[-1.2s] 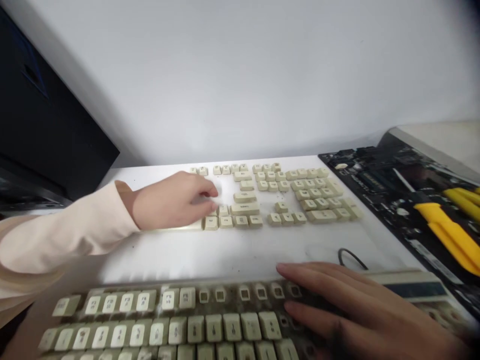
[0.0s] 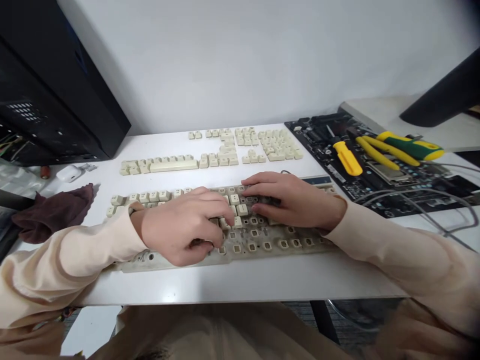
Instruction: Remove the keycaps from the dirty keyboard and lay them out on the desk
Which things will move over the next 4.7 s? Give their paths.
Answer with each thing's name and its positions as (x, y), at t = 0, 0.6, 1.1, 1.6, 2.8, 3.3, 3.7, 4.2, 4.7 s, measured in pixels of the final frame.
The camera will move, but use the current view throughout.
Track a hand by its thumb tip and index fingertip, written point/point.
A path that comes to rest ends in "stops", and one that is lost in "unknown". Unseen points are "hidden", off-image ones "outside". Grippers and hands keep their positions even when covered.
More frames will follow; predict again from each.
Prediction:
left hand: (210, 242)/(216, 252) (207, 240)/(215, 250) (205, 239)/(216, 250) (213, 218)/(228, 226) (197, 203)/(199, 210) (221, 277)/(235, 219) (221, 287)/(235, 218) (219, 286)/(235, 217) (221, 288)/(232, 219)
right hand: (252, 206)/(241, 196) (253, 207)/(239, 197) (253, 207)/(238, 197) (252, 205)/(237, 193) (222, 215)/(206, 210) (243, 202)/(233, 202) (249, 208)/(240, 215) (254, 214)/(249, 230) (247, 226)/(247, 242)

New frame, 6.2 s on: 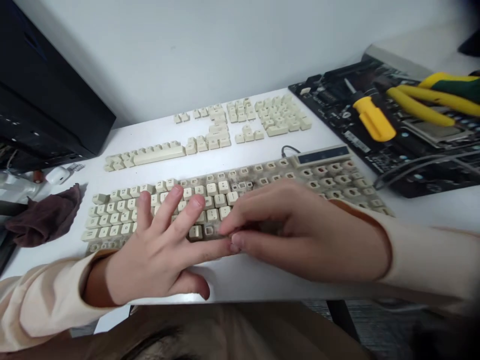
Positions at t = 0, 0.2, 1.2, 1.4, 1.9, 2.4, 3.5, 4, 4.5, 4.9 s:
left hand: (217, 298)/(237, 239) (215, 307)/(251, 272) (214, 305)/(254, 283) (216, 302)/(254, 284) (215, 301)/(253, 283) (215, 302)/(250, 279) (216, 311)/(251, 274) (200, 248)/(209, 205) (200, 239)/(199, 205) (196, 238)/(197, 208)
right hand: (235, 235)/(225, 250) (236, 267)/(223, 270) (239, 280)/(240, 299) (240, 279)/(241, 299) (238, 277)/(239, 297) (240, 287)/(232, 296) (243, 270)/(217, 263) (237, 216)/(221, 221) (221, 231)/(203, 205) (221, 235)/(203, 201)

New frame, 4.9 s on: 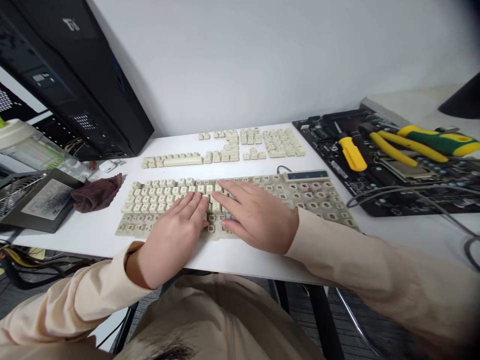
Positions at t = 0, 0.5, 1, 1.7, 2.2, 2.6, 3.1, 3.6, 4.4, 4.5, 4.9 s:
small cream keycap: (204, 217) hidden hidden hidden hidden hidden hidden hidden hidden hidden (203, 152)
left hand: (203, 219)/(207, 199) (203, 219)/(208, 202) (204, 219)/(208, 203) (204, 220)/(208, 202) (206, 221)/(208, 203) (206, 220)/(208, 205) (185, 201)/(199, 192) (192, 153)/(197, 153) (205, 149)/(209, 148) stops

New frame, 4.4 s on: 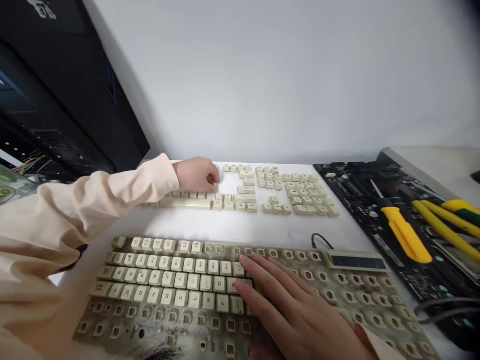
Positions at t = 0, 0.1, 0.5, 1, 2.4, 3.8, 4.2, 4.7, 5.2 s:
left hand: (215, 189)/(217, 184) (216, 185)/(216, 184) (216, 184)/(216, 187) (214, 188)/(215, 189) (215, 194)/(215, 195) unknown

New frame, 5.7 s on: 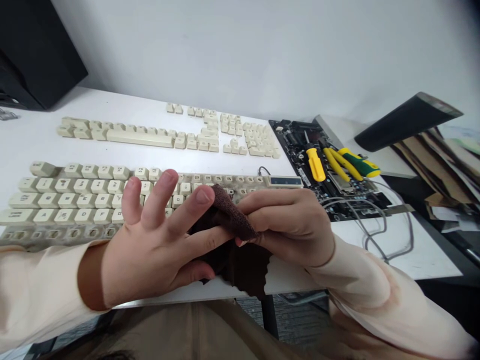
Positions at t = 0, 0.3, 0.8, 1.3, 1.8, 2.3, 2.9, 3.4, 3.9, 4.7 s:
dark brown cloth: (234, 242) (237, 241) (240, 239) (236, 244) (235, 245) (238, 244) (240, 238) (240, 236) (247, 237) hidden
left hand: (213, 261)/(237, 233) (210, 264)/(236, 229) (211, 257)/(241, 228) (214, 260)/(237, 232) (220, 272)/(236, 234) (208, 260)/(242, 234) (212, 266)/(243, 233) (209, 259)/(242, 232) (215, 269)/(244, 236) unknown
right hand: (241, 234)/(241, 246) (239, 240)/(250, 245) (251, 235)/(256, 234) (239, 241)/(241, 251) (237, 247)/(248, 259) (247, 237)/(255, 241) (255, 206)/(229, 203) (256, 207)/(236, 203) (266, 202)/(242, 195) unknown

